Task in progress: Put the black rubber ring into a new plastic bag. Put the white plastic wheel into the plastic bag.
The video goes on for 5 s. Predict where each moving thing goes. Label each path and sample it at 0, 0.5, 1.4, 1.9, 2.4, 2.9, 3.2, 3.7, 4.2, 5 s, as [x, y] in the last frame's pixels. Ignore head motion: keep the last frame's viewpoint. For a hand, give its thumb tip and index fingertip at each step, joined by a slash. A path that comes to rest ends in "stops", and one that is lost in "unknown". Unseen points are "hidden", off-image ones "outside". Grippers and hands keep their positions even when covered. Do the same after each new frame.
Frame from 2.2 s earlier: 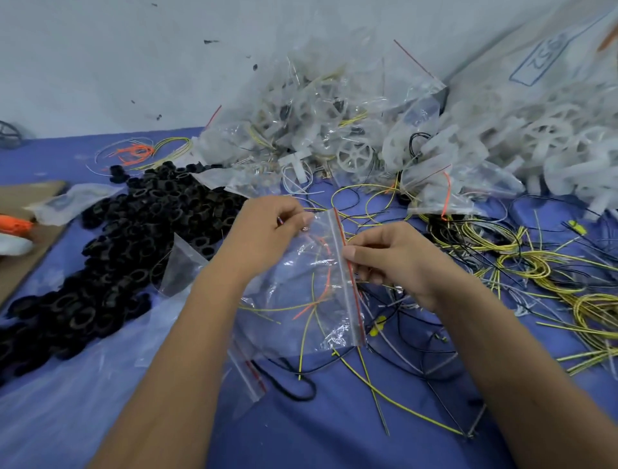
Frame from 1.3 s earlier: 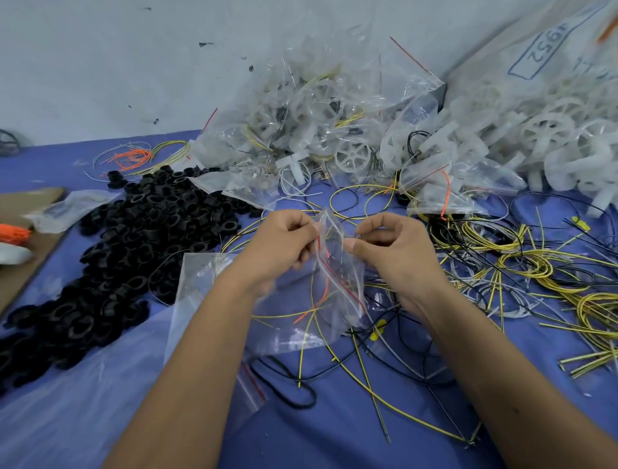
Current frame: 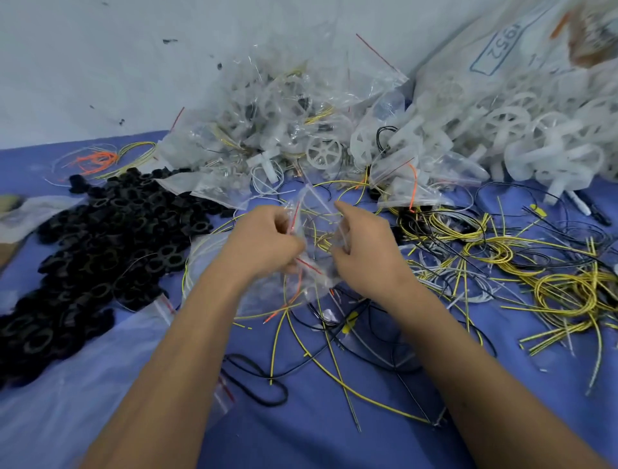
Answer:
clear zip bag with red seal: [270, 261] [287, 261] [290, 267] [288, 262] [282, 255] [282, 254] [288, 265] [294, 265] [292, 267] [288, 265]
coiled yellow wire: [458, 224] [467, 207] [487, 171] [381, 224] [379, 221] [292, 264] [267, 258] stops
coiled white wire: hidden hidden [476, 236] [476, 236] [476, 236] [476, 236] [476, 236] [456, 233] [480, 206] [373, 243]
left hand: [289, 246]/[289, 244] [329, 228]/[324, 231] [336, 229]/[326, 238] [333, 216]/[326, 222] [353, 222]/[348, 224] [365, 216]/[361, 214] [366, 213]/[361, 212] [361, 235]/[355, 242] [353, 236]/[349, 243] [341, 217]/[333, 226]
right hand: [339, 242]/[336, 203] [394, 173]/[395, 186] [524, 155]/[508, 169] [404, 198]/[408, 201] [394, 202]/[397, 210] [346, 237]/[344, 245] [349, 256]/[321, 241] [466, 224]/[448, 207] [501, 183]/[502, 183] [361, 240]/[364, 242]

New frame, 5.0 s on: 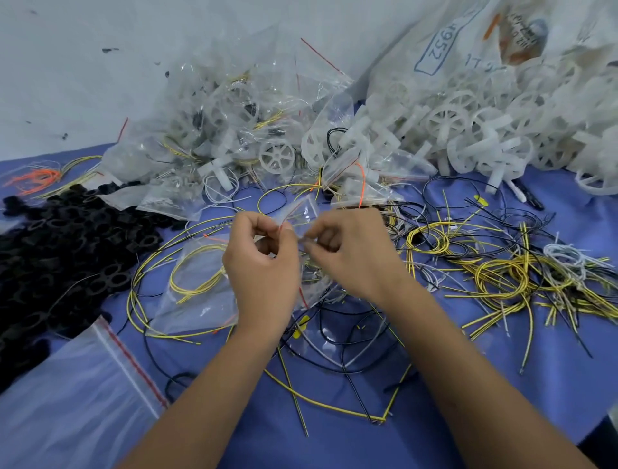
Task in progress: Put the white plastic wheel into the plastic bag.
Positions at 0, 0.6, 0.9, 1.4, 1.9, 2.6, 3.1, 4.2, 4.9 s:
clear zip bag with red seal: [232, 276] [235, 275] [238, 277] [239, 276] [223, 279] [211, 278] [224, 280] [233, 282] [233, 282]
coiled yellow wire: [200, 270] [202, 269] [204, 270] [203, 269] [184, 274] [170, 279] [179, 277] [200, 280] [200, 280]
coiled white wire: [307, 247] hidden hidden hidden hidden hidden [229, 288] [236, 290] [236, 290]
coiled black wire: hidden hidden hidden hidden [400, 110] [314, 243] hidden [238, 279] [238, 279]
left hand: [284, 223]/[276, 232] [303, 223]/[292, 236] [311, 236]/[304, 246] [309, 237]/[301, 247] [277, 244]/[274, 246] [253, 226]/[250, 235] [296, 226]/[289, 234] [172, 240]/[165, 230] [187, 215]/[177, 214]
right hand: [307, 243]/[310, 245] [357, 185]/[351, 195] [414, 209]/[413, 207] [422, 208]/[427, 209] [417, 138]/[415, 134] [323, 230]/[320, 238] [285, 241]/[293, 248] [297, 202]/[295, 202] [273, 238]/[263, 219]

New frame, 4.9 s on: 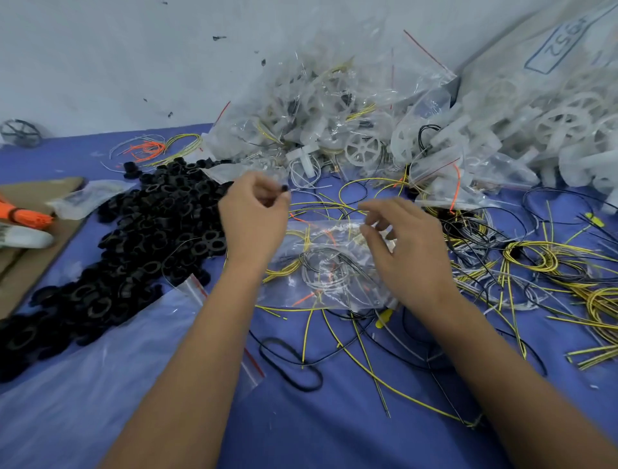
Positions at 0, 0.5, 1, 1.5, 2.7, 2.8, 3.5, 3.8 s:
clear zip bag with red seal: [323, 263] [327, 261] [312, 265] [326, 256] [315, 262] [315, 262] [315, 266] [311, 268]
coiled yellow wire: [284, 256] [281, 253] [276, 255] [286, 252] [271, 257] [271, 257] [270, 258] [264, 263]
coiled white wire: [325, 272] [323, 271] [313, 271] [326, 271] [313, 271] [312, 270] [311, 271] [306, 274]
coiled black wire: [328, 261] [325, 261] [314, 260] [326, 261] [312, 261] [312, 261] [311, 261] [304, 264]
black rubber ring: [284, 189] [444, 201] [396, 212] hidden [304, 266] [303, 266] [302, 267] [297, 268]
small clear packet of metal hardware: [443, 170] [443, 170] [443, 170] [443, 170] [457, 132] [464, 137] [453, 162] [411, 206]
left hand: [285, 195]/[278, 192] [431, 243]/[397, 239] [369, 220]/[372, 235] [421, 214]/[412, 226] [386, 234]/[382, 252] [386, 234]/[382, 251] [378, 233]/[378, 249] [351, 217]/[357, 234]
right hand: [367, 227]/[360, 207] [431, 201]/[442, 193] [405, 203]/[392, 207] [385, 253]/[380, 231] [435, 175]/[432, 124] [450, 162]/[453, 103] [482, 157]/[480, 154] [431, 205]/[426, 194]

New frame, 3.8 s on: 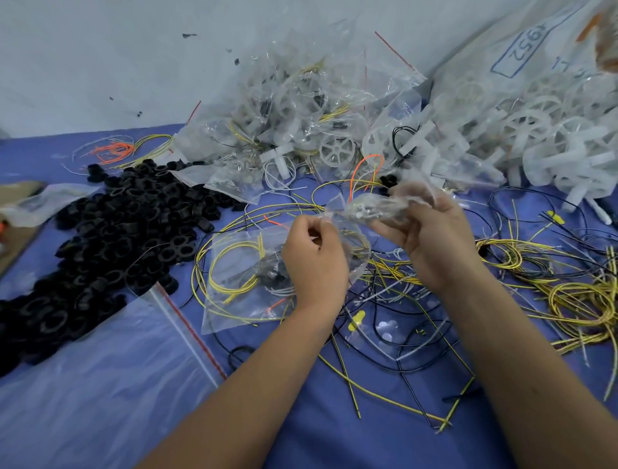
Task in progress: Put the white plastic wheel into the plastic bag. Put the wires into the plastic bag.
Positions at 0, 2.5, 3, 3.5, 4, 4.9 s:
coiled yellow wire: [236, 269] [230, 290] [224, 285] [223, 286] [223, 290] [227, 285]
black rubber ring: [268, 273] [267, 300] [259, 291] [257, 292] [253, 297] [259, 292]
small clear packet of metal hardware: [381, 208] [259, 274] [255, 267] [255, 268] [252, 270] [254, 275]
white plastic wheel: [422, 140] [422, 140] [420, 126] [423, 144] [356, 167] [268, 250]
left hand: [323, 220]/[329, 237] [328, 217]/[325, 236] [326, 214]/[323, 235] [331, 219]/[326, 236] [307, 208]/[307, 222] [391, 204]/[380, 217]
right hand: [401, 207]/[395, 196] [346, 242]/[338, 243] [396, 156]/[395, 140] [414, 150]/[421, 157] [378, 184]/[372, 166] [319, 255]/[314, 261]

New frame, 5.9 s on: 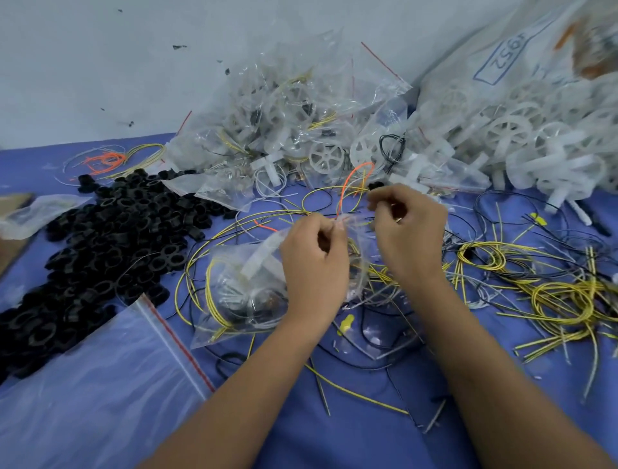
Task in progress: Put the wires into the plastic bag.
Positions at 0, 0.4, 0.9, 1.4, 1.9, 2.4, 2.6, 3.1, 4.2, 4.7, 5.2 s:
clear zip bag with red seal: [273, 280] [272, 282] [264, 280] [257, 274] [277, 273] [260, 275] [259, 275] [274, 268] [290, 250] [308, 256] [313, 252]
coiled yellow wire: [220, 298] [224, 298] [214, 300] [210, 303] [220, 299] [197, 300] [197, 300] [191, 282] [284, 314] [318, 316] [318, 319]
black rubber ring: [256, 305] [256, 303] [245, 306] [233, 303] hidden hidden hidden hidden hidden hidden hidden
small clear packet of metal hardware: [238, 290] [242, 288] [231, 293] [225, 291] [242, 299] [226, 305] [220, 302] hidden hidden hidden hidden
white plastic wheel: [261, 259] [261, 257] [250, 257] [241, 262] [247, 269] [232, 267] [230, 267] [267, 291] [265, 278] [298, 285] [296, 290]
white plastic wheel: [413, 174] [414, 173] [368, 194] [333, 233] [287, 249] [261, 264] [259, 272] hidden [315, 252] [336, 259] [340, 257]
left hand: [339, 222]/[332, 246] [340, 231]/[333, 253] [309, 219]/[313, 239] [300, 196]/[301, 221] [378, 203]/[368, 221] [355, 211]/[345, 224] [350, 212]/[338, 225] [304, 196]/[293, 225] [273, 207]/[273, 224] [317, 256]/[312, 238] [313, 269]/[328, 247]
right hand: [386, 205]/[367, 200] [392, 191]/[390, 181] [359, 196]/[364, 186] [335, 221]/[331, 213] [346, 216]/[336, 226] [324, 274]/[311, 262] [323, 285]/[316, 267] [329, 211]/[297, 249] [377, 182]/[367, 196] [337, 225]/[326, 228] [356, 202]/[344, 217]

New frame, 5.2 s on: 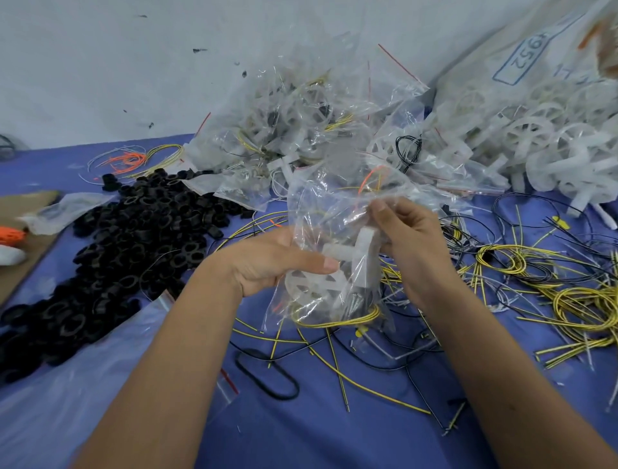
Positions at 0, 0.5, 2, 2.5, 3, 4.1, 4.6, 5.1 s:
clear zip bag with red seal: [331, 251] [328, 260] [314, 246] [316, 268] [333, 281] [349, 309] [349, 328] [350, 328]
coiled yellow wire: [336, 317] [332, 320] [336, 307] [320, 327] [340, 351] [368, 363] [371, 388] [371, 385]
small clear packet of metal hardware: hidden hidden [380, 301] [361, 327] [371, 344] [402, 355] [405, 373] [404, 371]
white plastic wheel: [316, 288] [308, 292] [303, 296] [288, 305] [312, 325] [332, 336] [330, 357] [331, 357]
white plastic wheel: [360, 256] [356, 261] [331, 241] [324, 260] [364, 284] [373, 294] [369, 309] [371, 309]
left hand: [332, 268]/[346, 246] [323, 270]/[326, 264] [296, 256]/[316, 249] [292, 217]/[307, 230] [307, 232]/[319, 243] [317, 221]/[313, 207] [339, 234]/[344, 232] [346, 233]/[343, 235]
right hand: [374, 202]/[362, 217] [372, 204]/[352, 233] [336, 231]/[326, 238] [339, 249]/[348, 265] [376, 211]/[367, 222] [363, 224]/[363, 228] [350, 232]/[354, 232] [355, 227]/[356, 237]

